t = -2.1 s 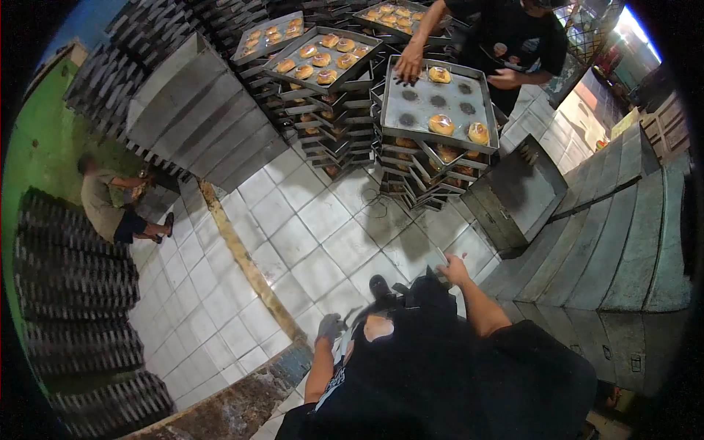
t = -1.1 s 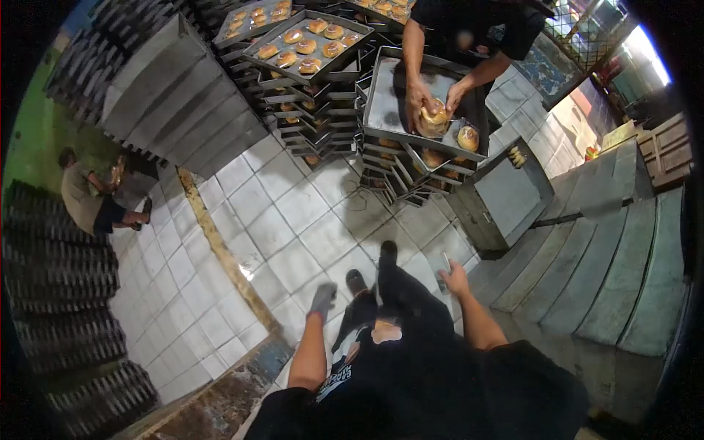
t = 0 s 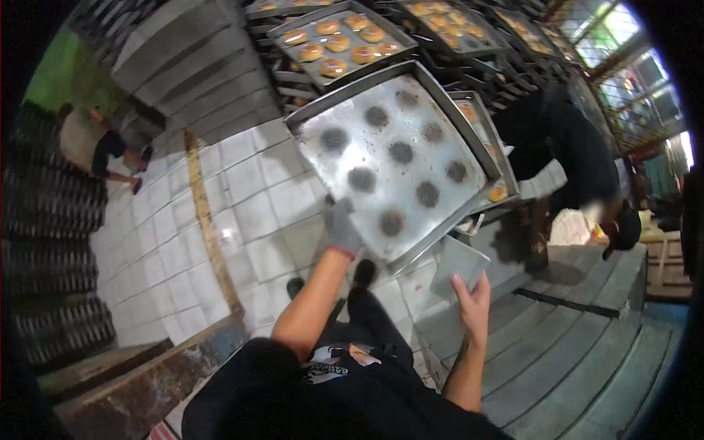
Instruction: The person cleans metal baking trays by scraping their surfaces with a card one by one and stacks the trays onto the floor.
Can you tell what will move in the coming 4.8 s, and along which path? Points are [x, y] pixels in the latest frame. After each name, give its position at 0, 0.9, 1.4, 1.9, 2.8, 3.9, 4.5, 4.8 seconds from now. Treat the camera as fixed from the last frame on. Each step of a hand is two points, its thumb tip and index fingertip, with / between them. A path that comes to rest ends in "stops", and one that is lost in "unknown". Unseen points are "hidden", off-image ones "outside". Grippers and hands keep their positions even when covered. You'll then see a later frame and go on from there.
flat pale scraper card: [460, 268] [153, 200] [128, 291] [201, 343] [113, 289] hidden [277, 252] [279, 273]
metal baking tray with nine dark spots: [396, 159] [135, 249] [151, 251] [163, 235] [161, 228] [217, 213] [217, 220] [222, 214]
left hand: [351, 202]/[357, 198] [145, 342]/[138, 328] [158, 345]/[157, 341] [178, 336]/[172, 325] [182, 321]/[165, 310] [198, 289]/[174, 265] [199, 242]/[193, 239] [207, 231]/[206, 229]
right hand: [455, 278]/[459, 262] [166, 210]/[158, 198] [147, 284]/[128, 278] [214, 333]/[196, 330] [140, 282]/[116, 274] [241, 178]/[241, 168] [273, 251]/[279, 249] [277, 273]/[280, 272]

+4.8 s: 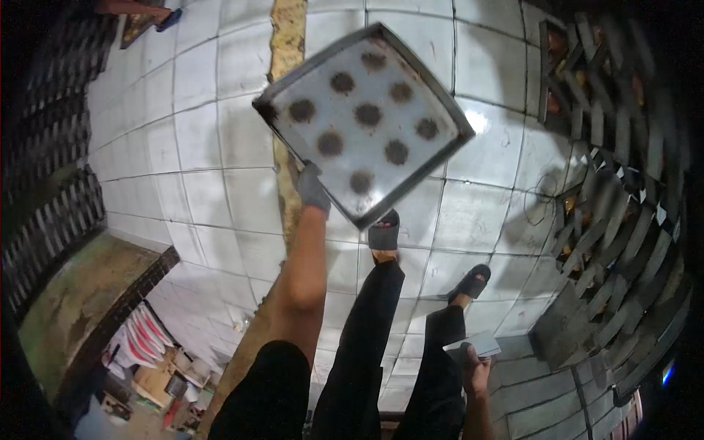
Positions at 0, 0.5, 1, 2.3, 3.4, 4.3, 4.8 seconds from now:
flat pale scraper card: [473, 346] [457, 336] [466, 375] [572, 413] [547, 435] hidden hidden
left hand: [318, 162]/[311, 151] [322, 154]/[316, 148] [332, 272]/[334, 262] outside/[547, 429] unknown
right hand: [473, 348]/[474, 343] [455, 338]/[458, 335] [459, 384]/[462, 377] [565, 420]/[568, 412] [545, 438]/[548, 432] unknown

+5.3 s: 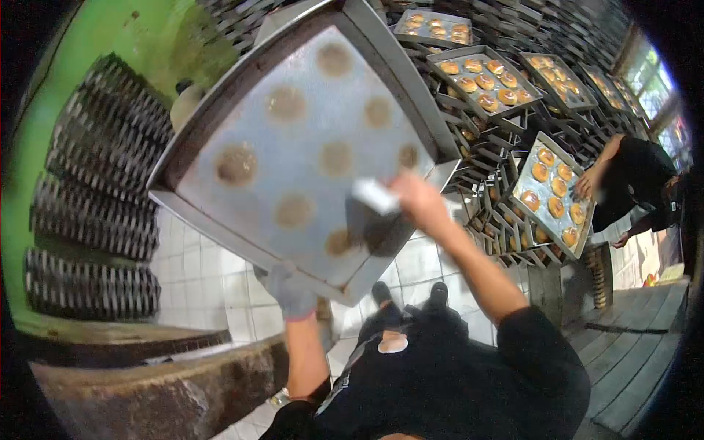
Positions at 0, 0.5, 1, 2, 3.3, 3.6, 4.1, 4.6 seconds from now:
flat pale scraper card: [374, 196] [433, 191] [438, 258] [456, 142] [395, 207] [398, 237] [393, 249] [421, 257]
metal baking tray with nine light brown spots: [313, 154] [363, 164] [396, 178] [385, 173] [335, 211] [336, 215] [345, 220] [346, 220]
left hand: [288, 267]/[262, 238] [338, 306]/[331, 305] [385, 331]/[342, 305] [384, 309]/[354, 301] [332, 232]/[327, 233] [340, 237]/[337, 238] [349, 243]/[350, 244] [343, 274]/[347, 279]
right hand: [398, 194]/[385, 184] [457, 191]/[441, 177] [456, 244]/[447, 242] [471, 165]/[470, 138] [392, 206]/[396, 204] [396, 236]/[400, 234] [393, 248]/[395, 248] [420, 256]/[422, 257]

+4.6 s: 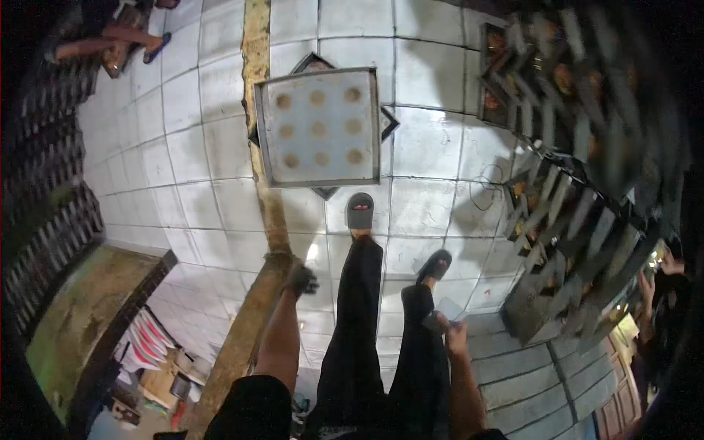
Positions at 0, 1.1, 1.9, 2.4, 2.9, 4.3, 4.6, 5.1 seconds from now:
flat pale scraper card: [443, 316] [519, 373] [498, 430] [433, 313] [381, 271] [404, 202] [368, 273] [406, 257]
shiny metal baking tray with faint spots: [619, 355] [619, 355] [593, 373] [439, 309] [409, 253] [387, 240] [389, 240] [415, 257]
left hand: [309, 266]/[314, 269] [487, 399]/[483, 393] [535, 379]/[539, 371] [399, 317]/[392, 305] [383, 280]/[364, 262] [367, 281]/[348, 266] [361, 278]/[344, 268] [387, 282]/[369, 269]
right hand: [443, 315]/[445, 311] [514, 378]/[515, 372] [499, 432]/[499, 425] [433, 316]/[430, 307] [391, 274]/[389, 265] [402, 208]/[404, 204] [389, 270]/[388, 262] [406, 264]/[406, 258]

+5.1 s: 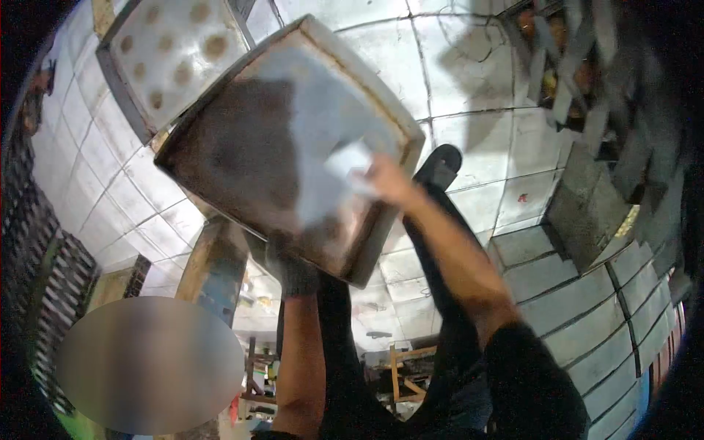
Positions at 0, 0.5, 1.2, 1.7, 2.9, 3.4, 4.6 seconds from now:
flat pale scraper card: [351, 165] [350, 152] [346, 86] [290, 139] [287, 251] [504, 365] outside
shiny metal baking tray with faint spots: [292, 152] [672, 240] [45, 103] [122, 48] [153, 41] stops
left hand: [281, 231]/[247, 213] [549, 397]/[583, 393] [40, 200]/[40, 189] [95, 127]/[97, 123] [195, 175]/[200, 176] unknown
right hand: [351, 178]/[354, 167] [530, 165]/[519, 150] [325, 81]/[346, 64] [266, 144]/[283, 140] [261, 253]/[278, 226] [502, 372]/[507, 337] outside

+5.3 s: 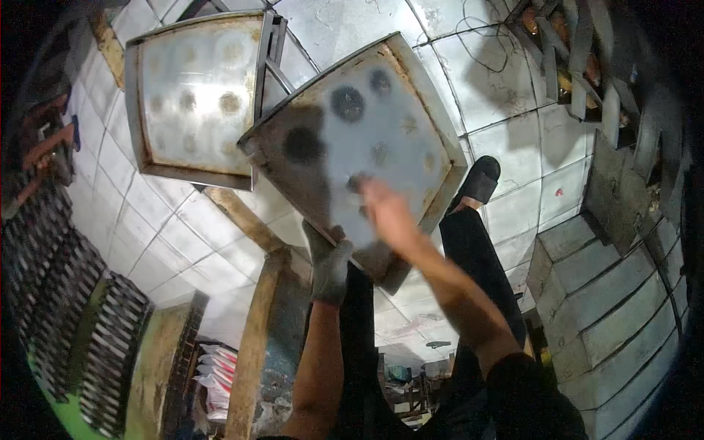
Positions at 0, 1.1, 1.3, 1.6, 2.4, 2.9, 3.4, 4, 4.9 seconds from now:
flat pale scraper card: [357, 196] [343, 141] [401, 66] [371, 234] [508, 204] [474, 206] [316, 217] [328, 237] [318, 254]
metal baking tray with three dark spots: [354, 159] [350, 147] [345, 148] [353, 145] [428, 168] [606, 390] [114, 161] [175, 106] [183, 106]
left hand: [346, 242]/[319, 215] [339, 237]/[326, 222] [339, 244]/[315, 226] [323, 235]/[329, 224] [458, 326]/[394, 309] outside [146, 240]/[148, 232] [211, 172]/[219, 166] [236, 182]/[246, 188]
right hand: [372, 201]/[364, 188] [357, 147]/[347, 133] [404, 80]/[409, 75] [387, 231]/[381, 219] [505, 204]/[498, 194] [536, 159]/[517, 147] [296, 239]/[346, 141] [316, 243]/[330, 217] [312, 256]/[321, 236]

